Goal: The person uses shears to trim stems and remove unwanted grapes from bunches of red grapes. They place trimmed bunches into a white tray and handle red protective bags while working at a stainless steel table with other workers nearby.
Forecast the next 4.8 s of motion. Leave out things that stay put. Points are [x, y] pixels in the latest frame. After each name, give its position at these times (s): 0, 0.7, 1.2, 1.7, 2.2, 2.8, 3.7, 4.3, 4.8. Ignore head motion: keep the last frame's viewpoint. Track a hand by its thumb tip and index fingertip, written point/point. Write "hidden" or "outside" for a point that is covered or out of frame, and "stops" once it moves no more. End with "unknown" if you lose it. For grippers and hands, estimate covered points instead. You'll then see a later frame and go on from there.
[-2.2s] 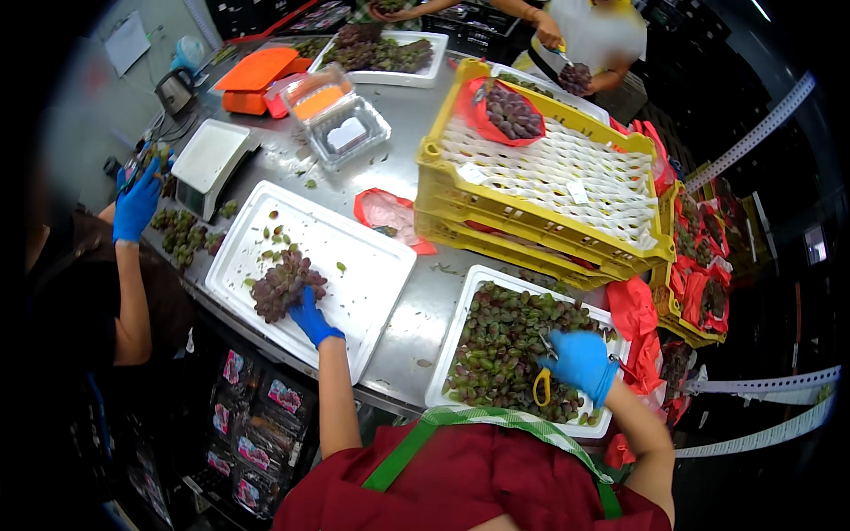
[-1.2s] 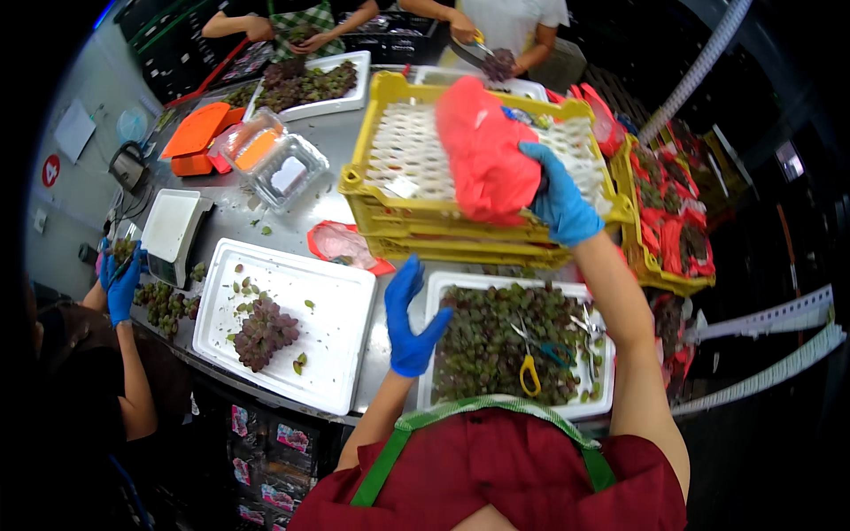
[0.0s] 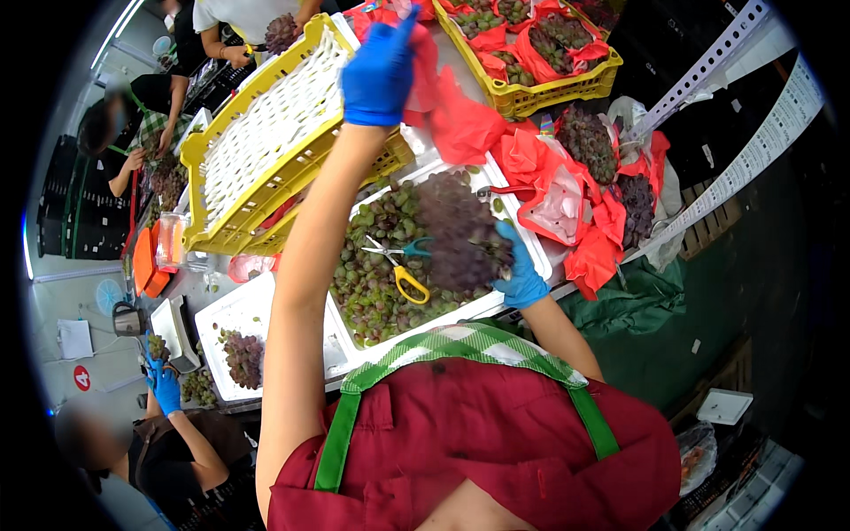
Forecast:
large red grape bunch: [461, 232] [459, 213] [369, 257] [336, 281] [333, 281] [326, 286] [316, 286] [325, 281] [329, 285]
red protective bag: [414, 60] [419, 82] [419, 82] [419, 82] [419, 82] [419, 82] hidden hidden hidden
left hand: [405, 45]/[416, 17] [446, 141]/[446, 114] [321, 255]/[353, 218] [298, 292]/[317, 254] [300, 286]/[308, 252] [299, 284]/[304, 253] [295, 290]/[304, 257] [319, 274]/[324, 247] [355, 278]/[342, 250]
right hand: [492, 224]/[468, 217] [491, 195]/[472, 189] [376, 222]/[375, 201] [366, 254]/[352, 230] [358, 281]/[337, 247] [348, 278]/[333, 258] [312, 292]/[306, 255] [320, 277]/[320, 244] [318, 268]/[317, 250]

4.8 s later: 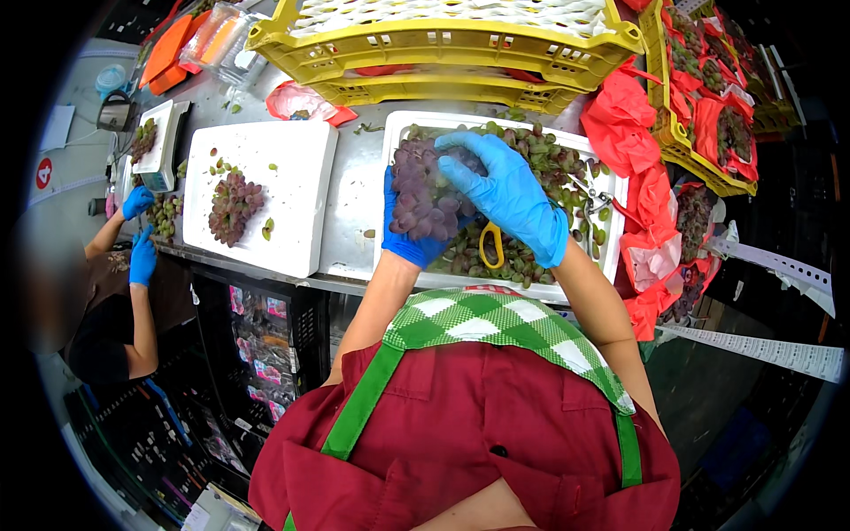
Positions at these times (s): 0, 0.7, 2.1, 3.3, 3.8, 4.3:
large red grape bunch: [430, 189] [425, 187] [345, 178] [196, 266] stops
left hand: [463, 198]/[464, 158] [364, 174]/[411, 145] [309, 175]/[327, 146] [185, 283]/[184, 257] [189, 279]/[188, 255] [195, 295]/[181, 266]
right hand: [447, 168]/[448, 144] [462, 148]/[438, 146] [464, 191]/[447, 181] [412, 199]/[406, 197] stops

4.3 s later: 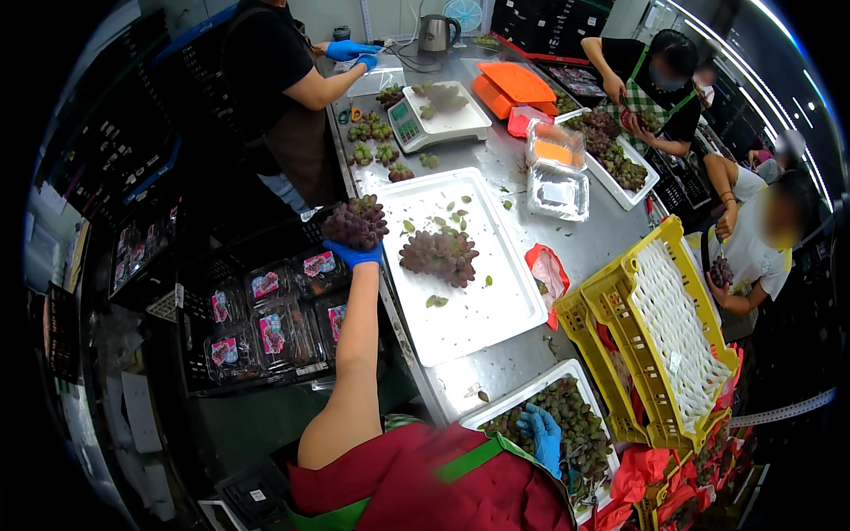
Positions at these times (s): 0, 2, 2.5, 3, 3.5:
large red grape bunch: [356, 222] [515, 400] [591, 500] [567, 488] [578, 496]
red protective bag with clear window: outside outside outside [597, 491] [580, 522]
left hand: [326, 226]/[350, 199] [526, 374]/[537, 392] [619, 475]/[625, 488] [598, 463]/[598, 481] [610, 482]/[593, 491]
right hand: [535, 415]/[530, 406] [566, 522]/[599, 526] outside [585, 500]/[611, 503] [600, 508]/[606, 503]

